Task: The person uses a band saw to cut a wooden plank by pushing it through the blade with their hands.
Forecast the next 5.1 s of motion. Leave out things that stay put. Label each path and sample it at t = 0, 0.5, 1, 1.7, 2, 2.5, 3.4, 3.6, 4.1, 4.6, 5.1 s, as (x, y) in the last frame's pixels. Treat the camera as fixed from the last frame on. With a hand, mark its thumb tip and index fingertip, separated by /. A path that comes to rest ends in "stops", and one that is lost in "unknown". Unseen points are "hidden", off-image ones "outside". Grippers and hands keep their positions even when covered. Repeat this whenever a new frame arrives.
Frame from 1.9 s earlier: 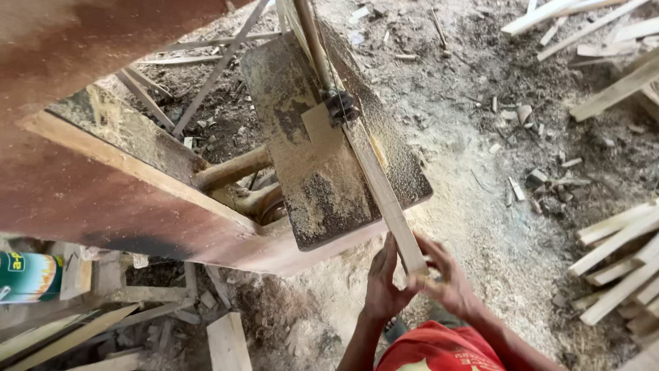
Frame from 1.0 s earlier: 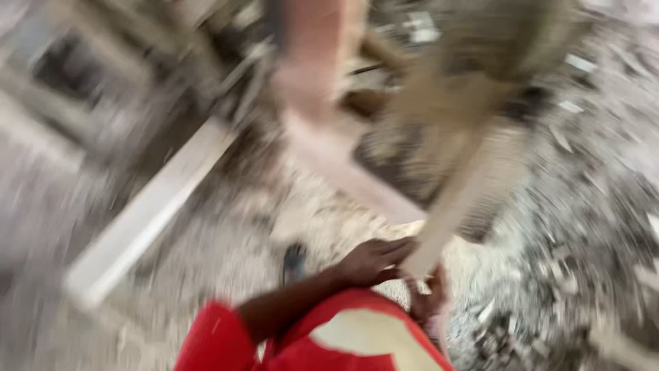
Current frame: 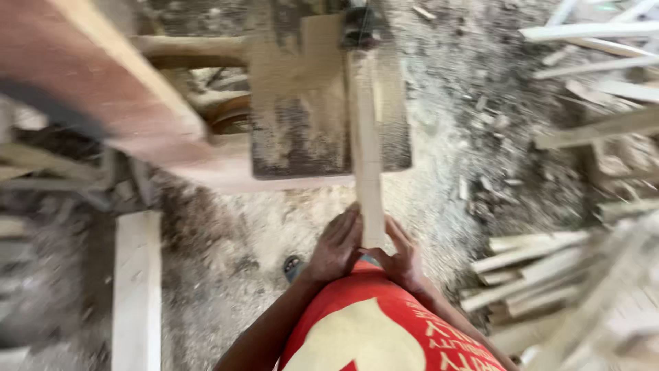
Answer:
long pale wooden plank: (364, 129) (445, 155) (465, 156) (436, 149) (449, 158) stops
left hand: (366, 249)/(361, 219) (392, 251)/(407, 220) (403, 252)/(420, 220) (386, 260)/(399, 231) (381, 262)/(402, 234) (381, 252)/(400, 229) stops
right hand: (368, 250)/(381, 219) (386, 232)/(408, 210) (381, 238)/(398, 212) (390, 260)/(412, 234) (385, 263)/(417, 239) (380, 257)/(413, 235) stops

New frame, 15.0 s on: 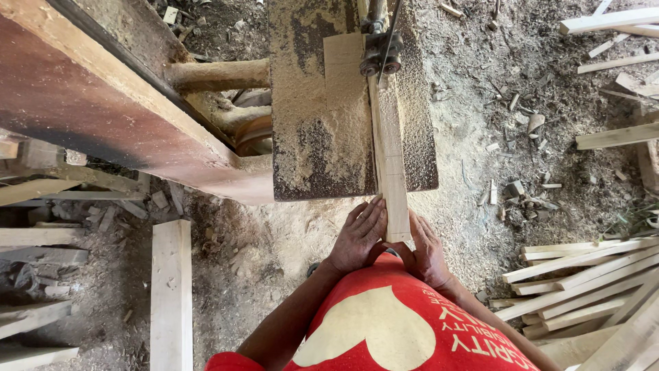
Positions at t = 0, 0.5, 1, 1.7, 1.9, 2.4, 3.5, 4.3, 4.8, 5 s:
long pale wooden plank: (386, 132) (386, 133) (384, 133) (381, 130) (381, 128) (382, 126) (384, 124) (388, 116) stops
left hand: (388, 245)/(387, 211) (390, 245)/(387, 211) (385, 244)/(374, 189) (387, 237)/(367, 185) (386, 236)/(372, 187) (383, 235)/(372, 185) (385, 232)/(365, 209) (387, 231)/(362, 215) stops
right hand: (390, 242)/(405, 208) (389, 242)/(405, 207) (383, 239)/(401, 195) (384, 236)/(397, 188) (384, 234)/(398, 186) (383, 234)/(394, 189) (390, 229)/(383, 237) (392, 225)/(385, 231) stops

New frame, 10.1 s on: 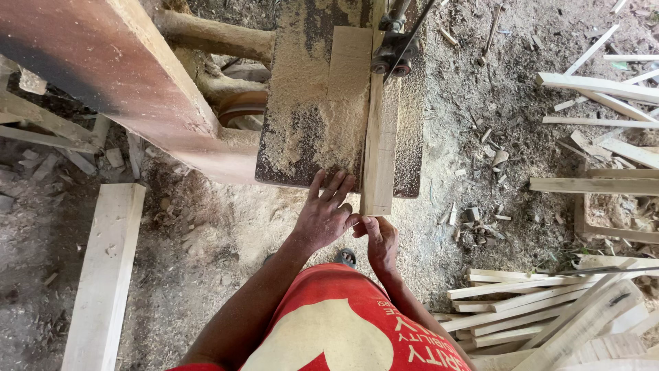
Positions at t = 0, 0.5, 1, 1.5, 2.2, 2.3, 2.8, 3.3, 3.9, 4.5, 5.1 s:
right hand: (368, 215)/(359, 220) (370, 214)/(359, 217) (369, 212)/(359, 217) (366, 213)/(359, 217) (358, 211)/(382, 173) stops

